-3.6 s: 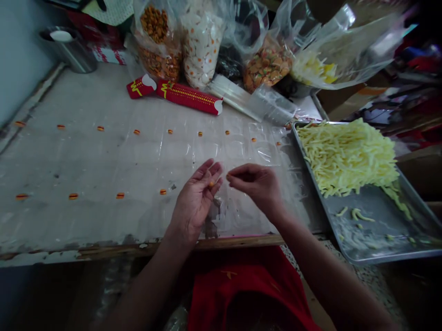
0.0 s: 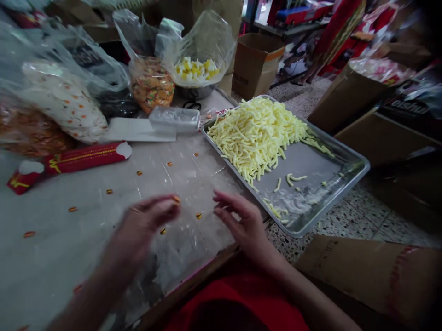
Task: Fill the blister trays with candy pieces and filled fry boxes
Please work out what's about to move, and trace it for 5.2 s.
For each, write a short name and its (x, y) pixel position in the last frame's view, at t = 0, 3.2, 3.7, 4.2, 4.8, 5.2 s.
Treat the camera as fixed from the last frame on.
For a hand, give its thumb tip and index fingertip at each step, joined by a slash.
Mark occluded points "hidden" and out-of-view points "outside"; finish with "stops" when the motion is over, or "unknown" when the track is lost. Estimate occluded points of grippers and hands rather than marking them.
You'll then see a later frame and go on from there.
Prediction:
handful of pizza candies: hidden hidden (127, 35) (111, 68) (166, 215) (166, 180)
left hand: (172, 198)/(174, 195) (169, 63)/(165, 59) (142, 31)/(141, 36) (134, 64)/(131, 73) (178, 201)/(181, 205) (172, 174)/(175, 176)

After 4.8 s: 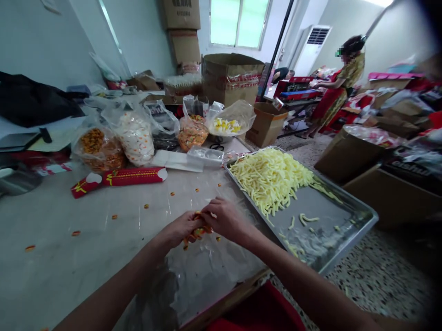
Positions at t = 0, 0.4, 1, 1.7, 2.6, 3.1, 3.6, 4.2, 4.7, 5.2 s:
handful of pizza candies: (198, 232) (200, 201) (186, 207) (173, 209) (138, 223) (137, 228) (88, 258) (78, 258) (39, 273) (33, 286)
left hand: (210, 220)/(209, 225) (207, 197)/(206, 199) (196, 200)/(195, 204) (179, 201)/(182, 203) (147, 212)/(148, 209) (146, 217)/(143, 211) (94, 237)/(98, 240) (85, 235)/(88, 239) (39, 247)/(44, 255) (41, 258)/(41, 260)
right hand: (205, 213)/(203, 215) (227, 183)/(227, 185) (206, 191)/(207, 193) (181, 189)/(181, 191) (159, 198)/(157, 201) (143, 218)/(149, 218) (128, 209)/(126, 212) (92, 234)/(99, 232) (92, 228)/(92, 232) (44, 261)/(25, 271)

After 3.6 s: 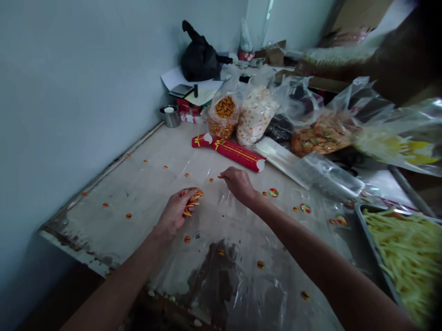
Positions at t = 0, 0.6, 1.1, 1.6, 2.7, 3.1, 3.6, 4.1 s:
handful of pizza candies: (192, 201) (188, 196) (168, 189) (164, 194) (125, 190) (117, 184) (105, 187) hidden
left hand: (202, 190)/(200, 191) (199, 184)/(196, 186) (175, 172)/(174, 178) (173, 180)/(171, 180) (133, 178)/(137, 172) (120, 177)/(123, 163) (107, 177)/(107, 169) unknown
right hand: (224, 179)/(221, 180) (201, 185)/(203, 185) (197, 175)/(195, 179) (174, 184)/(165, 183) (151, 161)/(153, 159) (135, 161)/(142, 165) (125, 162)/(131, 163) (137, 157)/(136, 160)

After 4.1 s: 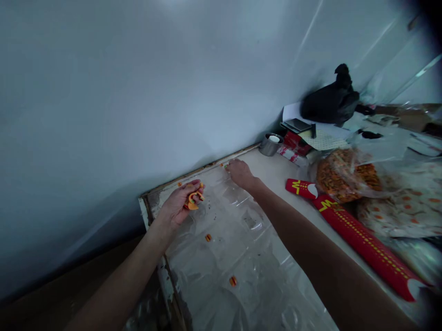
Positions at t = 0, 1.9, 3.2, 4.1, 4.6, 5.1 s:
handful of pizza candies: hidden (158, 222) (176, 210) (182, 227) (185, 236) (198, 243)
right hand: (233, 171)/(228, 172) (193, 192)/(191, 194) (186, 202)/(185, 200) (199, 217)/(197, 219) (228, 241)/(223, 242) (222, 237)/(218, 233)

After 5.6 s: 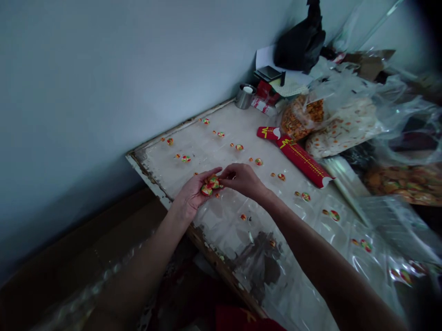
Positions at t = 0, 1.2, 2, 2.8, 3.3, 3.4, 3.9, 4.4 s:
handful of pizza candies: (211, 185) (244, 188) (274, 226) (323, 260) (316, 251) (316, 258) (340, 273) outside
round pizza candy: hidden hidden hidden hidden (321, 244) (322, 251) (377, 329) hidden
left hand: (214, 174)/(221, 167) (251, 170)/(262, 175) (286, 209)/(297, 215) (331, 230)/(357, 251) (333, 237)/(340, 250) (336, 242)/(344, 260) (375, 262)/(385, 278) outside
right hand: (223, 180)/(222, 180) (255, 218)/(256, 219) (295, 259)/(287, 258) (335, 264)/(329, 250) (329, 274)/(331, 274) (346, 274)/(345, 269) outside/(377, 330) outside

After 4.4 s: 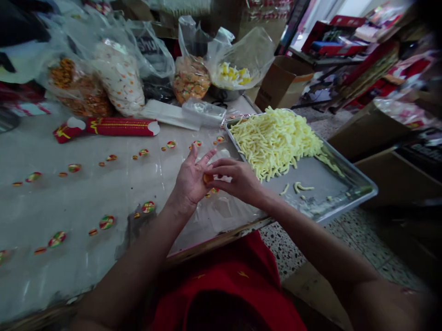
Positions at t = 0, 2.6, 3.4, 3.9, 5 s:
handful of fried egg candies: hidden (131, 82) (188, 147) (188, 150) (133, 155)
left hand: (195, 143)/(219, 148) (143, 68)/(146, 80) (198, 142)/(200, 145) (198, 141)/(200, 147) (136, 145)/(142, 143)
right hand: (212, 181)/(208, 175) (243, 143)/(239, 143) (216, 132)/(212, 134) (194, 135)/(193, 136) (159, 136)/(164, 135)

